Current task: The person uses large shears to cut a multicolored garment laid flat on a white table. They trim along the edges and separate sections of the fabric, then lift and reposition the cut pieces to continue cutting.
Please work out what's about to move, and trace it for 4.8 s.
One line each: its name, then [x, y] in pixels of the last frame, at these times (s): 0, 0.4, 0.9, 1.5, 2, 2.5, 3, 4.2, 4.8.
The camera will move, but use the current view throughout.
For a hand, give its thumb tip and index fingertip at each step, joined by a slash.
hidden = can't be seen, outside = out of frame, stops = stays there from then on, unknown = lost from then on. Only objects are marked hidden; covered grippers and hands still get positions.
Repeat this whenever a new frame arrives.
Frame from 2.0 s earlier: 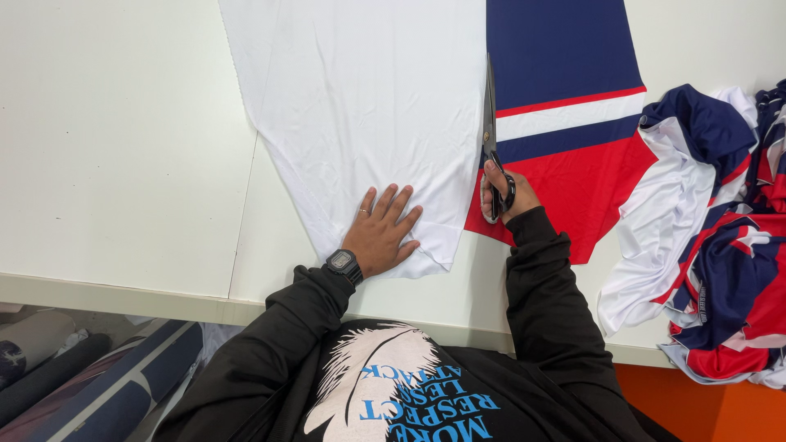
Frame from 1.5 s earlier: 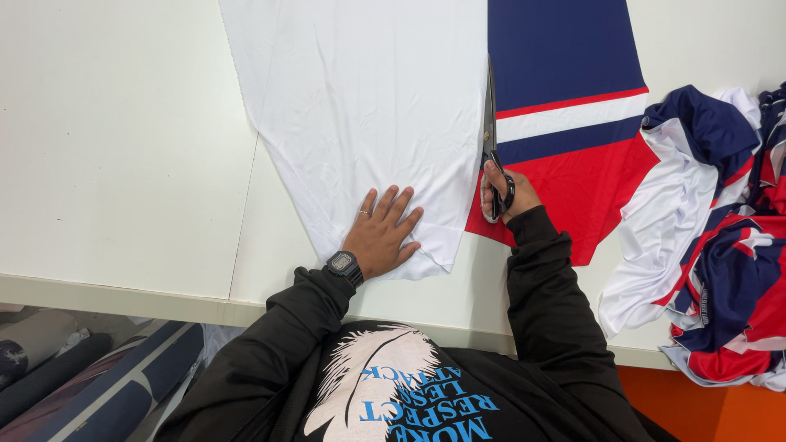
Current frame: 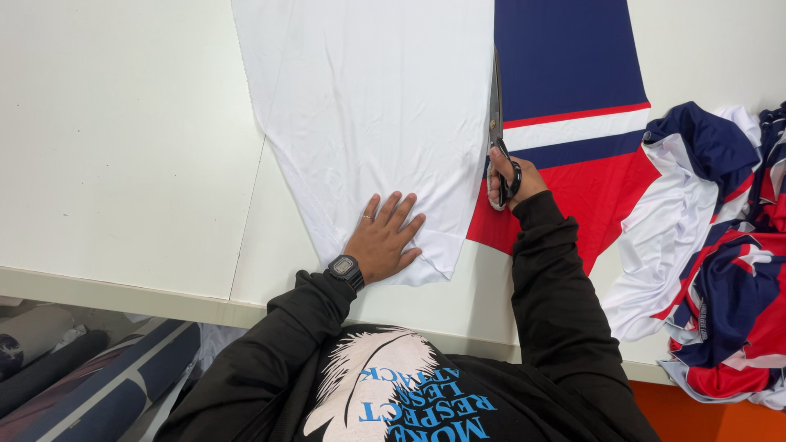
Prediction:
large black-handled shears: [497, 133] [501, 122] [502, 113] [501, 101] [499, 97] [500, 86] [499, 80] [505, 61] [503, 60]
right hand: [493, 148]/[496, 173] [501, 136]/[498, 164] [504, 126]/[500, 156] [502, 114]/[499, 145] [496, 111]/[499, 135] [501, 95]/[497, 128] [499, 90]/[496, 124] [503, 70]/[501, 104] [498, 71]/[502, 100]

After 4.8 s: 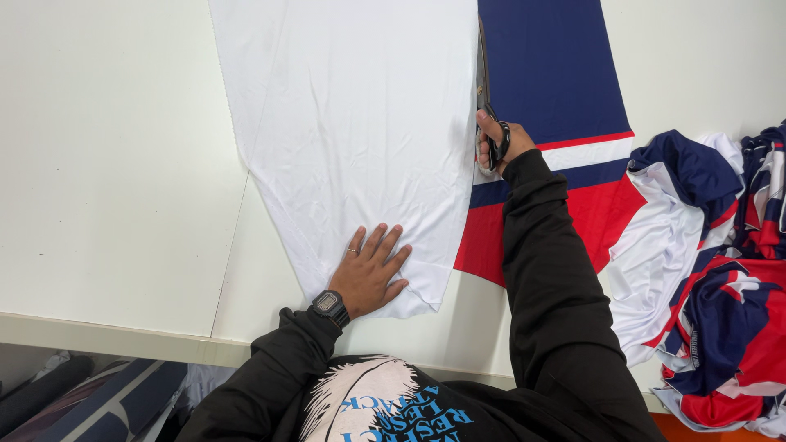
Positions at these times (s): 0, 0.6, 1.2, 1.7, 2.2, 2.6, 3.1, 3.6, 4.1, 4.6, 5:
large black-handled shears: [485, 99] [489, 80] [493, 68] [493, 66] [484, 58] [487, 47] [490, 49] [501, 42] [503, 34] stops
left hand: [405, 282]/[407, 246] [404, 282]/[406, 247] [404, 284]/[406, 249] [404, 284]/[406, 250] [433, 129]/[415, 80] [427, 125]/[408, 77] stops
right hand: [481, 109]/[484, 136] [486, 92]/[487, 122] [492, 75]/[491, 111] [490, 75]/[492, 108] [480, 65]/[480, 100] [480, 54]/[481, 92] [487, 55]/[489, 92] [503, 47]/[503, 87] [504, 38]/[506, 77] [504, 37]/[506, 76] [497, 37]/[504, 70]

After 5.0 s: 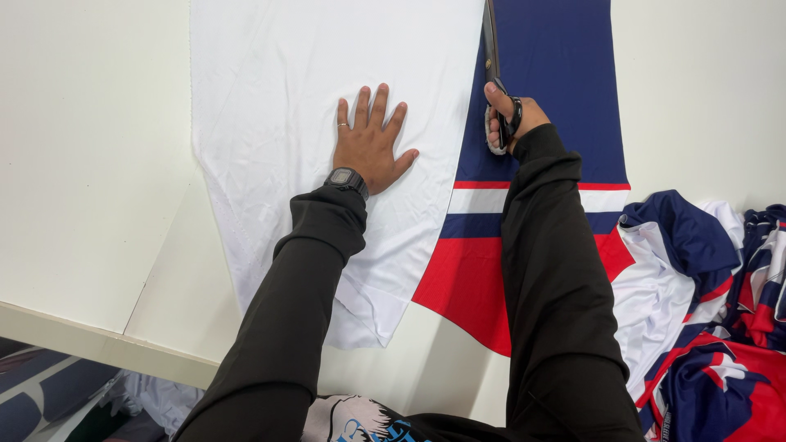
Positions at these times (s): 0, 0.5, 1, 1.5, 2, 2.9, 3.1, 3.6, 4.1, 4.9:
large black-handled shears: [494, 74] [494, 67] [495, 60] [493, 53] [490, 68] [591, 277] [528, 290] [381, 342] [650, 363] outside
navy, red and white sleeve panel: [575, 150] [575, 150] [575, 150] [575, 150] [575, 150] [575, 150] [575, 150] [503, 271] [437, 227] [678, 220]
white fabric offcut: [328, 150] [328, 150] [328, 150] [328, 150] [311, 266] [222, 349] hidden hidden hidden hidden
left hand: [413, 152]/[401, 105] [412, 151]/[399, 103] [413, 152]/[401, 105] [409, 146]/[397, 98] [386, 303]/[370, 247] [220, 359]/[212, 335] [218, 325]/[206, 308] [387, 280]/[379, 247] [338, 245]/[330, 205] [750, 253]/[777, 248]
right hand: [489, 81]/[495, 113] [495, 72]/[494, 109] [495, 65]/[496, 102] [489, 62]/[493, 96] [472, 96]/[484, 116] [558, 307]/[591, 312] [516, 321]/[547, 315] [405, 389]/[424, 346] [609, 378]/[638, 391] outside

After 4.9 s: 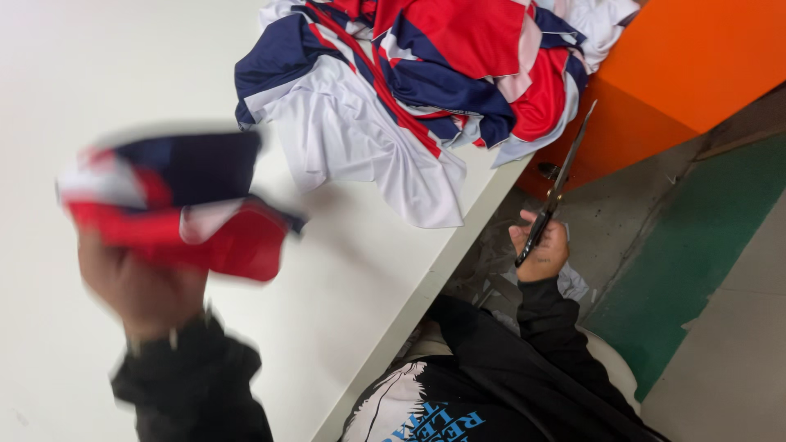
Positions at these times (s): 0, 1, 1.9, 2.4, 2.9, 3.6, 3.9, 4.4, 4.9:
large black-handled shears: [554, 196] [343, 176] [319, 144] hidden hidden [304, 252] [305, 228] [390, 311] [374, 221]
white fabric with printed sleeve panel: [338, 117] [211, 266] outside [132, 290] [152, 271] [173, 229] [155, 265] [158, 254] [257, 220]
left hand: [141, 216]/[138, 190] outside outside outside outside [243, 420]/[210, 418] outside [274, 432]/[248, 424] [188, 363]/[154, 363]
right hand: [514, 227]/[535, 220] [361, 215]/[364, 185] [340, 199]/[348, 182] unknown

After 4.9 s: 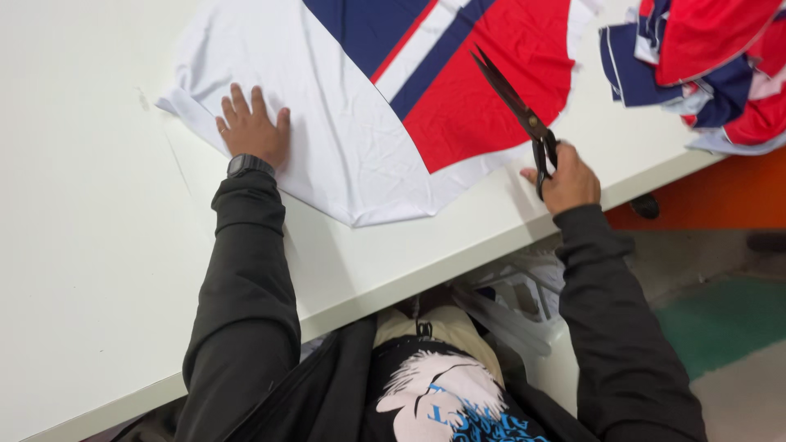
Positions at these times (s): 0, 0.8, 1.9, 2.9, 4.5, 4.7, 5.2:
large black-handled shears: [532, 124] [502, 284] [476, 306] [472, 285] [475, 271] [475, 272] [468, 254]
white fabric with printed sleeve panel: [424, 43] [429, 100] [389, 138] stops
left hand: [285, 112]/[253, 87] [411, 246]/[409, 211] [418, 248]/[404, 216] [419, 253]/[401, 222] stops
right hand: [523, 175]/[556, 155] [506, 328]/[501, 326] [482, 345]/[480, 351] [476, 320]/[480, 333] [477, 303]/[488, 317] [480, 302]/[490, 315] [474, 282]/[484, 299]

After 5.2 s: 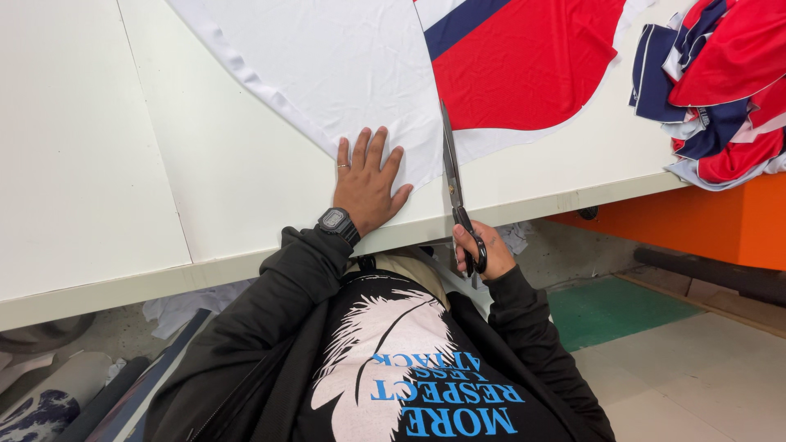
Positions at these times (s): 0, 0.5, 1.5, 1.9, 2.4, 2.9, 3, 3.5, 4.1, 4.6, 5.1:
large black-handled shears: [456, 196] [457, 196] [457, 172] [462, 173] [459, 165] [459, 150] [460, 150] [460, 151] [455, 124] [454, 121] [449, 109]
left hand: [407, 188]/[397, 148] [407, 186]/[397, 147] [408, 184]/[398, 146] [410, 184]/[399, 145] [401, 145]/[380, 99] [401, 145]/[380, 99] [401, 144]/[379, 99] [399, 143]/[378, 97] [398, 141]/[377, 95] stops
right hand: [456, 225]/[458, 245] [453, 226]/[457, 243] [458, 199]/[464, 222] [461, 201]/[468, 221] [467, 191]/[465, 212] [466, 178]/[466, 201] [466, 178]/[467, 201] [468, 177]/[469, 200] [464, 150]/[464, 177] [461, 148]/[463, 174] [460, 134]/[460, 163]

